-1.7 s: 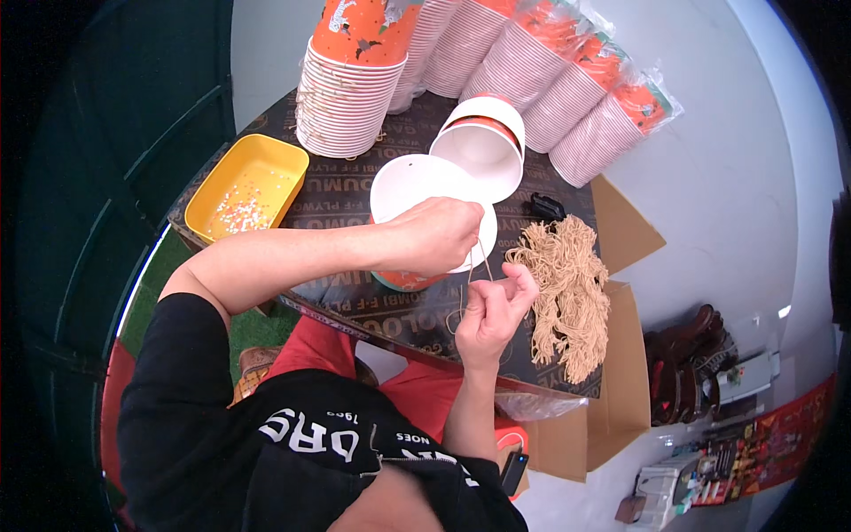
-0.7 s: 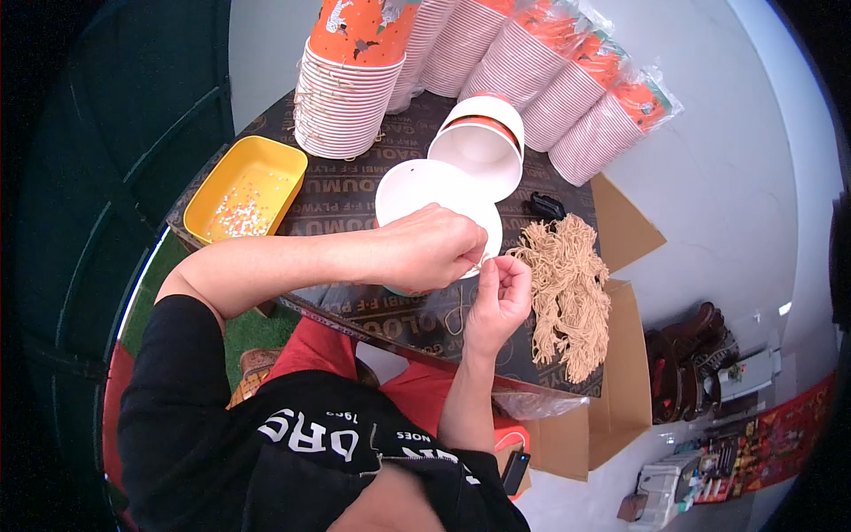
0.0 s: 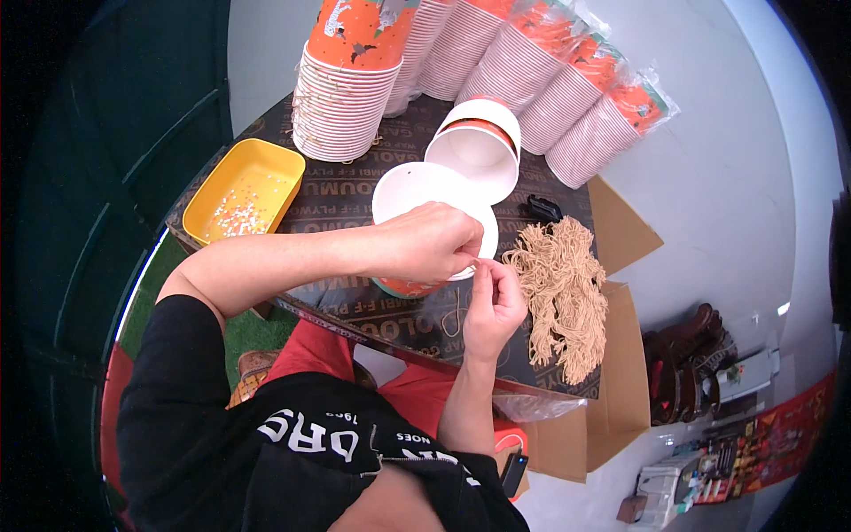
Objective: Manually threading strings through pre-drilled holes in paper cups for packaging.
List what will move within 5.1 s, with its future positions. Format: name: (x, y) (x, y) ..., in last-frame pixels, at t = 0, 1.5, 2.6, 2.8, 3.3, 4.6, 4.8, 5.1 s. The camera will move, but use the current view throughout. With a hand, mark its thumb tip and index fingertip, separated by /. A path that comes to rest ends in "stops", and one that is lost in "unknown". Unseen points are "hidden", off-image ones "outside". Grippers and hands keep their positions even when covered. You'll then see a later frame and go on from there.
orange paper cup with white interior: (427, 229) (428, 228) (426, 227) (425, 226) (426, 228) (405, 227) (417, 229) (417, 231)
tan twine string: (469, 281) (472, 282) (469, 281) (471, 279) (484, 288) (486, 294) (507, 269) (504, 255)
left hand: (464, 259)/(461, 258) (466, 263)/(460, 264) (466, 264)/(464, 261) (466, 260)/(462, 260) (456, 264)/(450, 264) (417, 291)/(414, 280) (461, 286)/(466, 268) (441, 337)/(442, 306)
right hand: (483, 265)/(477, 260) (480, 269)/(480, 268) (484, 266)/(475, 269) (482, 283)/(480, 282) (513, 303)/(504, 314) (504, 310)/(483, 312) (530, 289)/(509, 297) (524, 275)/(517, 281)

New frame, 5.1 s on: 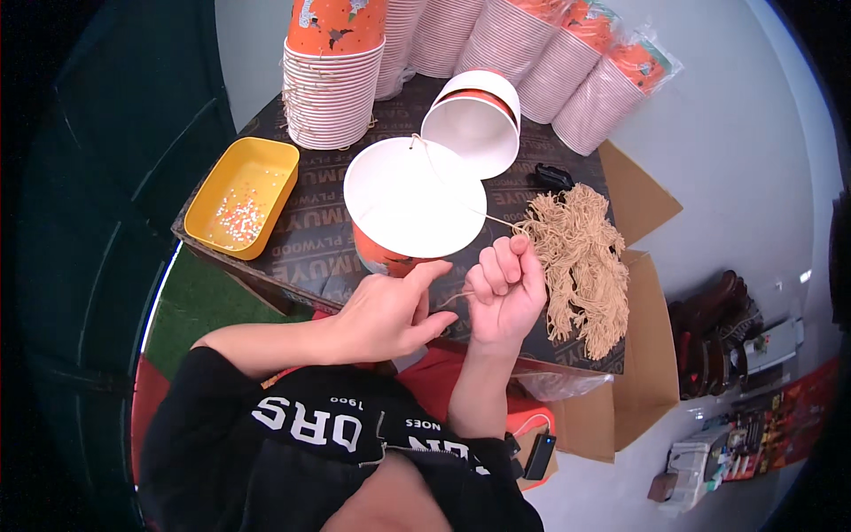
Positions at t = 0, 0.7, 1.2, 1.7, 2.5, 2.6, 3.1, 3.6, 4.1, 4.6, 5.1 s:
tan twine string: (505, 223) (480, 237) (480, 236) (470, 226) (467, 216) (467, 216) (469, 217) (468, 205) (480, 217) (467, 215) (474, 218)
left hand: (445, 315)/(443, 283) (428, 316)/(416, 316) (369, 252)/(369, 259) (370, 257)/(369, 264) (400, 214)/(419, 202) (404, 227)/(425, 217) (419, 255)/(412, 257) (433, 242)/(422, 247) (451, 243)/(446, 245) (453, 254)/(452, 252) (452, 251)/(450, 244)
right hand: (530, 243)/(521, 250) (446, 304)/(439, 288) (446, 292)/(450, 296) (430, 285)/(437, 293) (431, 265)/(435, 273) (431, 264)/(433, 270) (432, 263)/(436, 266) (439, 262)/(442, 265) (473, 258)/(473, 251) (470, 225)/(472, 215) (476, 252)/(479, 240)

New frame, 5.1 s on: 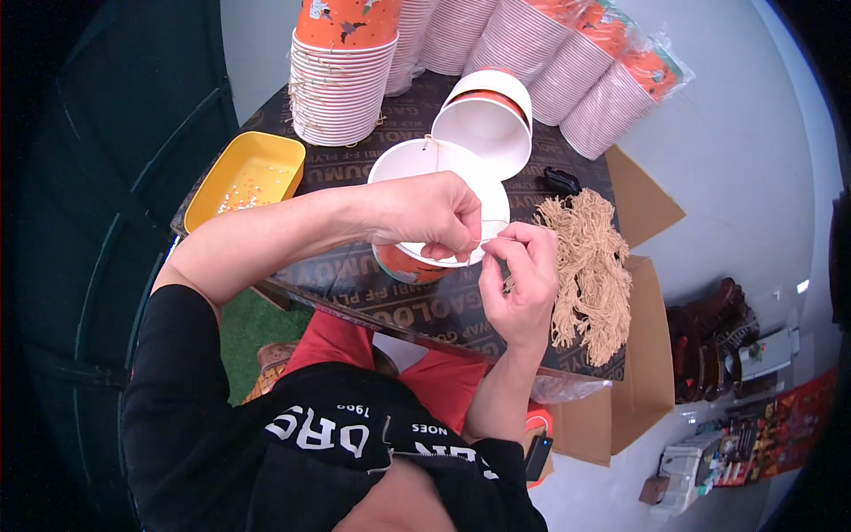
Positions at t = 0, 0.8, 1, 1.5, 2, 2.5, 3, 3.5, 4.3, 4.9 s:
left hand: (466, 259)/(464, 252) (467, 259)/(467, 254) (472, 257)/(472, 252) (465, 242)/(476, 237) (451, 228)/(437, 224) (475, 250)/(463, 252) (475, 262)/(472, 258) (470, 256)/(471, 246) stops
right hand: (490, 261)/(493, 249) (490, 256)/(494, 250) (490, 258)/(493, 248) (504, 258)/(502, 239) (486, 248)/(488, 225) (485, 250)/(485, 233) (503, 241)/(496, 224) (498, 252)/(496, 235) (482, 256)/(489, 252) (487, 261)/(490, 254)

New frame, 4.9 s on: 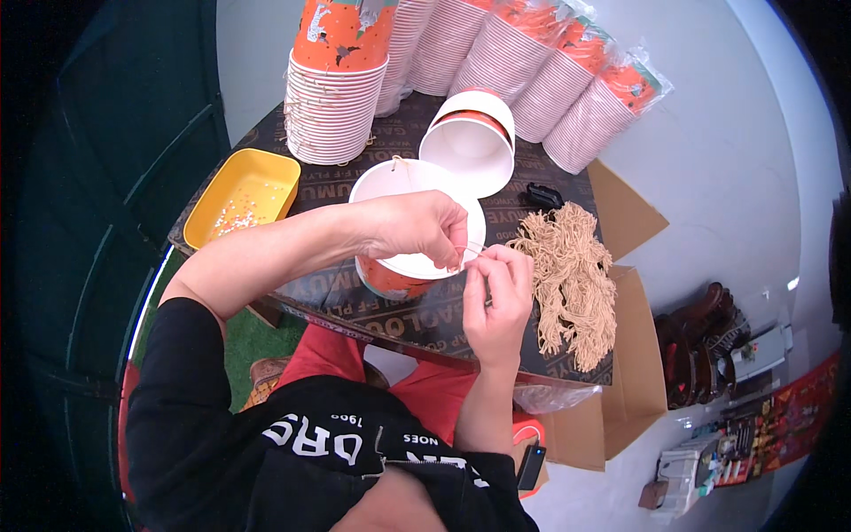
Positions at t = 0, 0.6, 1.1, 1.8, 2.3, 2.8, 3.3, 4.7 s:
tan twine string: (471, 246) (467, 242) (466, 243) (465, 248) (468, 246) (462, 247) (457, 247) (450, 249)
left hand: (455, 269)/(458, 259) (450, 256)/(449, 246) (454, 258)/(450, 247) (458, 256)/(449, 249) (458, 247)/(450, 246) (449, 232)/(439, 230) (442, 244)/(439, 238) (438, 255)/(439, 254)
right hand: (473, 271)/(475, 264) (469, 264)/(467, 259) (467, 270)/(463, 255) (468, 267)/(464, 259) (470, 269)/(469, 266) (464, 284)/(459, 277) (465, 267)/(466, 266) (448, 265)/(452, 260)

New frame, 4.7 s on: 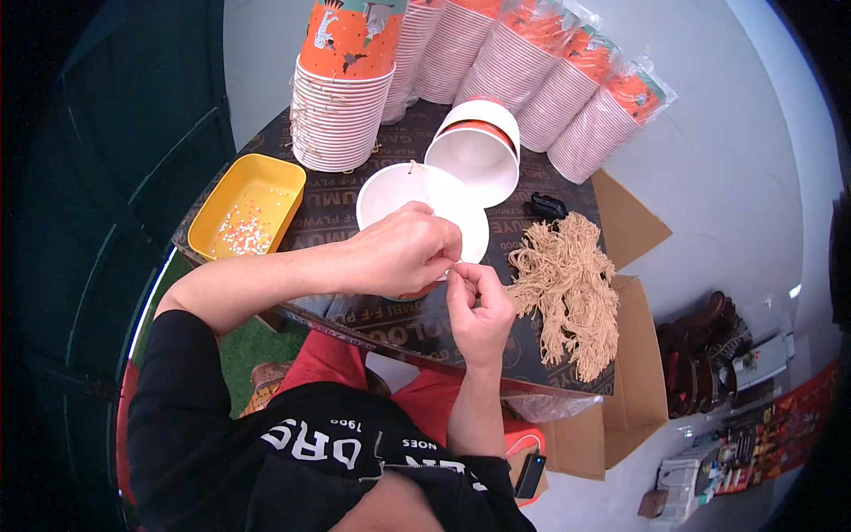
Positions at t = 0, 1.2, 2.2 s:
tan twine string: (455, 259) (477, 254) (478, 270)
left hand: (443, 265)/(444, 264) (443, 262)/(438, 265) (375, 180)/(348, 176)
right hand: (453, 275)/(456, 270) (468, 288)/(475, 282) (479, 294)/(475, 288)

